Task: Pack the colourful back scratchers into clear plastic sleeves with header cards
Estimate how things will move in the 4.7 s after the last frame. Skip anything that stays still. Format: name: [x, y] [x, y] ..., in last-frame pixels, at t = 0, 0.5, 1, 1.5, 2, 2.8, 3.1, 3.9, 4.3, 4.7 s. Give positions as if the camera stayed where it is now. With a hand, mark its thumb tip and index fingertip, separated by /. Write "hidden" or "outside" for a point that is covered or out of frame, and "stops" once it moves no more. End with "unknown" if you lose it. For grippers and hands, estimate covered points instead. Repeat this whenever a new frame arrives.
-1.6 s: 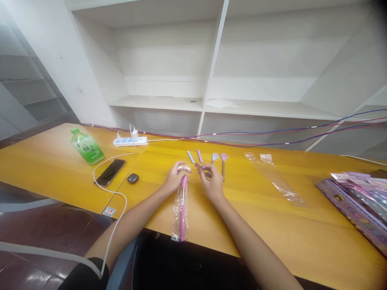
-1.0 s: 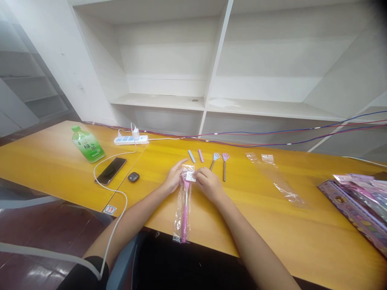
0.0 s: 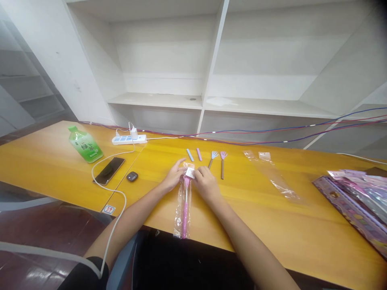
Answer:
pink back scratcher in clear sleeve: [184, 203] [185, 207] [186, 210] [185, 211] [185, 211] [186, 212] stops
pink and purple header card: [190, 172] [196, 169] [201, 168] [202, 165] [201, 163] [197, 166] [196, 165] [193, 168] [192, 170] [191, 172]
left hand: [188, 171]/[186, 159] [192, 170]/[188, 162] [191, 176]/[196, 168] [191, 177]/[194, 164] [190, 172]/[192, 164] [181, 165]/[193, 165] stops
right hand: [194, 173]/[194, 178] [199, 171]/[198, 172] [201, 170]/[201, 171] [202, 168]/[201, 167] [202, 166]/[204, 159] [200, 167]/[200, 163] [200, 167]/[199, 161] [199, 170]/[194, 161] [199, 172]/[192, 163] [198, 171]/[191, 164]

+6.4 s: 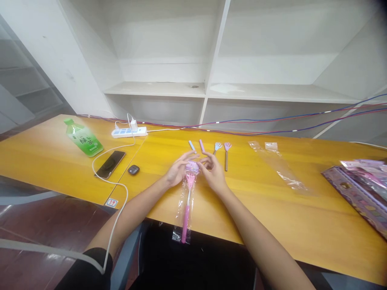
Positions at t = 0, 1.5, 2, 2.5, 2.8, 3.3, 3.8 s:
pink and purple header card: [192, 168] [196, 164] stops
left hand: [189, 162]/[195, 151] [195, 163]/[197, 164] [197, 165]/[197, 165] [197, 164]/[198, 164] [197, 164]/[198, 163] [196, 163]/[198, 163] [194, 161]/[198, 162]
right hand: [198, 163]/[201, 153] [193, 166]/[199, 164] [194, 166]/[196, 167] stops

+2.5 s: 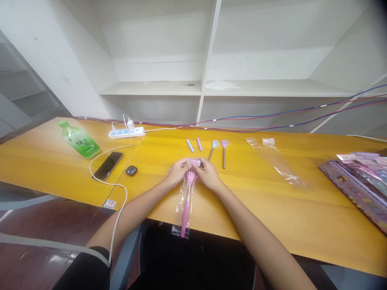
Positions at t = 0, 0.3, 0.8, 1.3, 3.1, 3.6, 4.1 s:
left hand: [194, 163]/[195, 163] [194, 163]/[196, 162] [193, 161]/[195, 162] [191, 160]/[195, 161] [190, 170]/[190, 164] [190, 171]/[192, 168] [191, 173]/[193, 172]

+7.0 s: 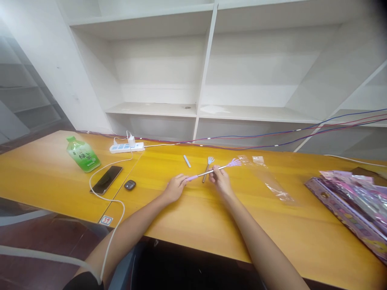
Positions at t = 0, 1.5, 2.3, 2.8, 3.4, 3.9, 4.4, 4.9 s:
purple-claw telescopic back scratcher: [216, 169] [209, 174] [200, 179] [202, 176] [197, 184] [212, 190] [220, 209] [219, 207]
purple handle grip: [191, 179] [183, 179] [184, 182] [186, 178] [185, 181] hidden hidden hidden
left hand: [187, 179]/[191, 180] [179, 174]/[181, 182] [179, 177]/[181, 185] [183, 175]/[182, 183] [190, 185]/[186, 185] [148, 182]/[146, 184] [148, 196]/[143, 196] [168, 199]/[164, 199]

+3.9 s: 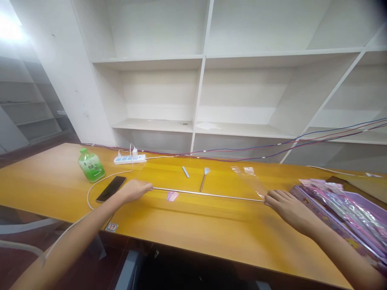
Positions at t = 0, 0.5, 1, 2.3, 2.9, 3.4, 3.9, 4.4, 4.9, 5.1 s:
purple-claw telescopic back scratcher: [209, 195] [216, 212] [215, 210] [212, 211] [224, 233] [218, 225] [202, 226] [202, 225] [223, 221] [222, 223]
purple handle grip: hidden hidden hidden hidden hidden hidden [183, 221] [183, 218] [168, 212] [161, 210]
left hand: [152, 190]/[150, 192] [152, 202]/[147, 203] [170, 205]/[167, 205] [160, 206]/[152, 207] [143, 211]/[143, 213] [160, 217]/[162, 219] [184, 222]/[187, 225] [186, 221]/[188, 224] [145, 198]/[145, 201] [146, 200]/[146, 203]
right hand: [260, 201]/[261, 205] [276, 218]/[284, 225] [256, 209]/[257, 217] [267, 223]/[261, 224] unknown

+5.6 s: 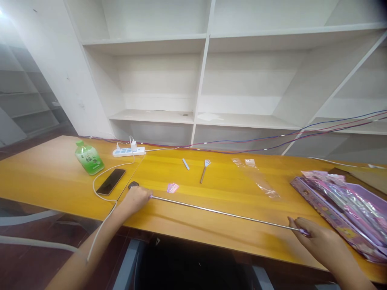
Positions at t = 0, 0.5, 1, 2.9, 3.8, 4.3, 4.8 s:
purple-claw telescopic back scratcher: [226, 213] [207, 193] [195, 185] [201, 181] [203, 178] [206, 177] [217, 172]
purple handle grip: [148, 197] hidden hidden [192, 185] hidden hidden [217, 190]
empty clear plastic sleeve: [254, 178] [254, 178] [254, 178] [249, 173] [201, 168] [203, 171] [182, 167]
left hand: [146, 194]/[146, 199] [180, 191]/[180, 194] [185, 185]/[185, 188] [195, 185]/[192, 189] [198, 185]/[199, 188] [200, 189]/[199, 191] [196, 181]/[191, 177]
right hand: [287, 223]/[300, 235] [232, 192]/[231, 200] [201, 185]/[201, 188] [256, 183]/[261, 181] [203, 176]/[204, 180] [199, 179]/[197, 181] [216, 170]/[213, 172]

